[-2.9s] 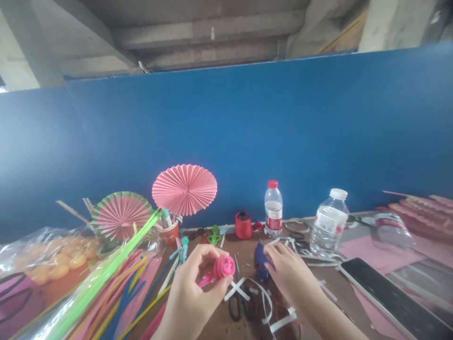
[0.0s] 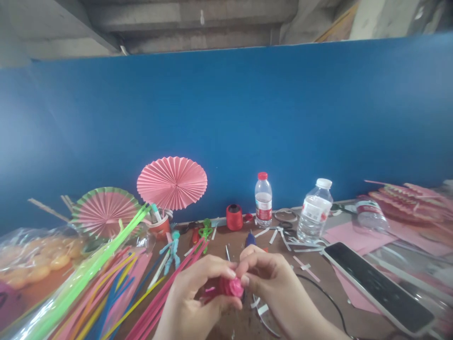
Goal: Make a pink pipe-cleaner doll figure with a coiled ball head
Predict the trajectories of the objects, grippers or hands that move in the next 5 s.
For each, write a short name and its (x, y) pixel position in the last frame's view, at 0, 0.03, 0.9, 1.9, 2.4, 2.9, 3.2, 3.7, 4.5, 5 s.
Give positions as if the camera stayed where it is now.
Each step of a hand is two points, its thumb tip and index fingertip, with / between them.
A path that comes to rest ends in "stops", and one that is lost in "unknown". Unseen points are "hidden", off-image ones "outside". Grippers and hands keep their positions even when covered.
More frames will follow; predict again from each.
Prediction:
pink pipe-cleaner figure with coiled ball head: (231, 287) (232, 287) (227, 287) (228, 283) (229, 285) (230, 287) (229, 286) (228, 285) (214, 276) (197, 312)
left hand: (240, 301)/(236, 289) (240, 301)/(236, 290) (237, 301)/(226, 285) (225, 288)/(231, 291) (226, 290)/(233, 289) (226, 290)/(234, 289) (222, 289)/(233, 281) (223, 287)/(232, 284) (217, 271)/(209, 262) (209, 331)/(205, 312)
right hand: (235, 277)/(237, 284) (235, 277)/(237, 284) (241, 284)/(238, 279) (233, 290)/(235, 283) (236, 288)/(235, 284) (236, 287)/(235, 285) (237, 288)/(234, 282) (235, 286)/(233, 283) (242, 266)/(237, 255) (213, 310)/(205, 310)

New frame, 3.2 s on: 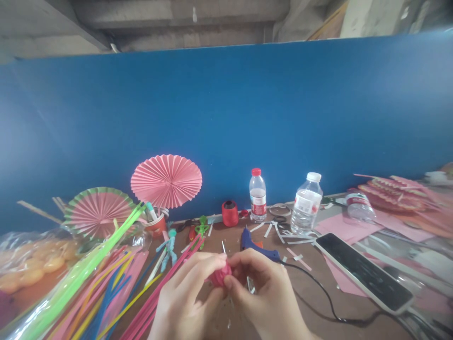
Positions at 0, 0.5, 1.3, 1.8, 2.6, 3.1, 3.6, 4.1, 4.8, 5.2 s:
pink pipe-cleaner figure with coiled ball head: (222, 275) (221, 275) (207, 267) (192, 303) (208, 322) (208, 326) (209, 327) (208, 326) (208, 324) (208, 329)
left hand: (214, 279)/(224, 270) (216, 277)/(223, 273) (210, 262)/(202, 255) (203, 319)/(199, 302) outside/(213, 316) outside/(212, 322) outside/(210, 318) outside/(210, 320) outside/(211, 321) outside/(210, 330)
right hand: (229, 277)/(226, 271) (227, 275)/(225, 272) (235, 257)/(230, 247) (207, 300)/(200, 300) (219, 321)/(214, 319) (219, 323)/(215, 319) (220, 326)/(216, 323) (219, 325)/(215, 321) stops

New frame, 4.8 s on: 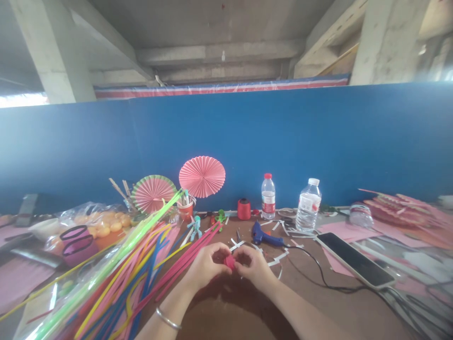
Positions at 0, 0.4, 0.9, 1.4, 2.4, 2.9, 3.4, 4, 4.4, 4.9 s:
pink pipe-cleaner figure with coiled ball head: (229, 262) (229, 263) (229, 262) (229, 262) (226, 254) (213, 248) (198, 243) (220, 249) (225, 249) (224, 250)
left hand: (231, 274)/(232, 257) (230, 275)/(232, 261) (231, 272)/(232, 261) (232, 271)/(231, 260) (230, 260)/(229, 252) (217, 243)/(213, 238) (192, 232)/(191, 229) (218, 242)/(213, 239) (224, 244)/(218, 243) (222, 245)/(217, 244)
right hand: (235, 264)/(233, 260) (235, 265)/(233, 261) (234, 263)/(231, 258) (233, 263)/(233, 252) (238, 254)/(244, 257) (244, 245)/(247, 255) (245, 242)/(251, 258) (235, 256)/(235, 259) (228, 259)/(226, 262) (228, 255)/(225, 266)

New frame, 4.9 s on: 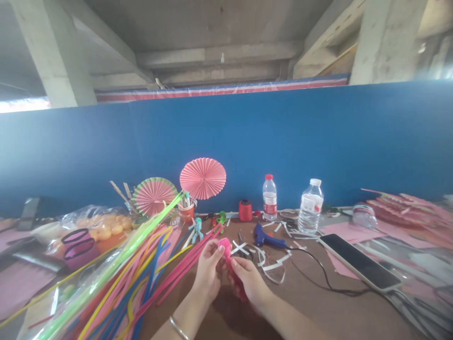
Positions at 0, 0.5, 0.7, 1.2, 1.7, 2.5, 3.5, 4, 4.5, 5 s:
pink pipe-cleaner figure with coiled ball head: (226, 252) (225, 253) (226, 253) (228, 253) (223, 249) (226, 254) (217, 246) (206, 246) (230, 257) (232, 254)
left hand: (224, 247)/(219, 246) (220, 246)/(216, 244) (222, 247)/(217, 245) (226, 249)/(220, 246) (219, 244)/(214, 242) (223, 246)/(218, 244) (212, 240)/(207, 239) (200, 236)/(196, 233) (235, 261)/(236, 261) (237, 262)/(233, 250)
right hand: (230, 257)/(227, 269) (232, 264)/(227, 267) (232, 258)/(229, 269) (230, 260)/(227, 266) (225, 262)/(228, 276) (237, 253)/(239, 271) (228, 275)/(229, 282) (241, 255)/(244, 266) (237, 259)/(235, 251) (237, 255)/(235, 251)

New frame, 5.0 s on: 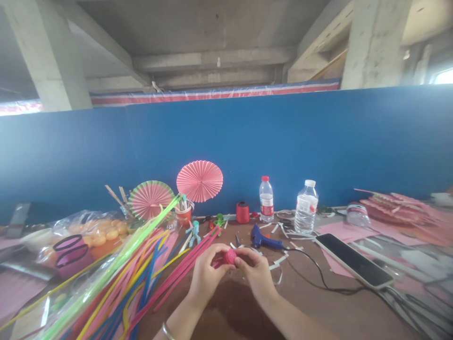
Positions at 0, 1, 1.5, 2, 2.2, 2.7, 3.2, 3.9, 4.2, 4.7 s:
pink pipe-cleaner figure with coiled ball head: (229, 257) (229, 261) (233, 258) (236, 243) (233, 246) (228, 253) (223, 251) (226, 255) (225, 255) (216, 246)
left hand: (234, 265)/(231, 253) (231, 263)/(233, 259) (228, 265)/(234, 254) (216, 253)/(206, 239) (225, 252)/(223, 249) (230, 258)/(227, 252) (225, 251)/(224, 250) (231, 259)/(225, 255) (230, 256)/(226, 253) (215, 246)/(214, 247)
right hand: (234, 258)/(232, 253) (234, 259)/(232, 257) (234, 264)/(233, 251) (241, 250)/(242, 242) (240, 251)/(238, 245) (236, 254)/(234, 250) (234, 263)/(235, 245) (231, 265)/(230, 253) (230, 266)/(231, 251) (233, 266)/(236, 247)

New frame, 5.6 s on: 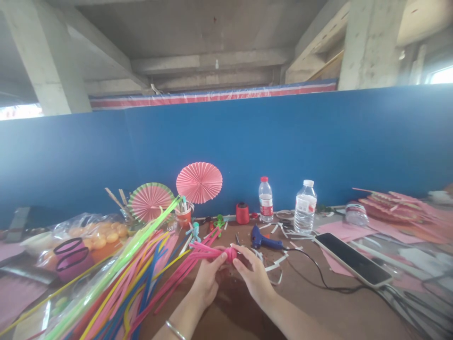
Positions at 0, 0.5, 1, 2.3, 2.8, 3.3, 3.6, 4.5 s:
pink pipe-cleaner figure with coiled ball head: (224, 252) (224, 253) (217, 251) (216, 248) (220, 253) (218, 254) (220, 252) (220, 257)
blue hot glue gun: (263, 241) (263, 241) (259, 239) (250, 249) (255, 246) (255, 256) stops
left hand: (227, 255)/(226, 251) (228, 256)/(225, 250) (223, 253)/(221, 244) (223, 247)/(220, 243) (228, 253)/(223, 247) (225, 252)/(220, 247) (225, 251)/(222, 247) (223, 259)/(222, 251)
right hand: (235, 260)/(232, 247) (242, 251)/(239, 242) (262, 238)/(262, 234) (250, 257)/(250, 260) (251, 254)/(251, 254) (254, 265)/(251, 260) stops

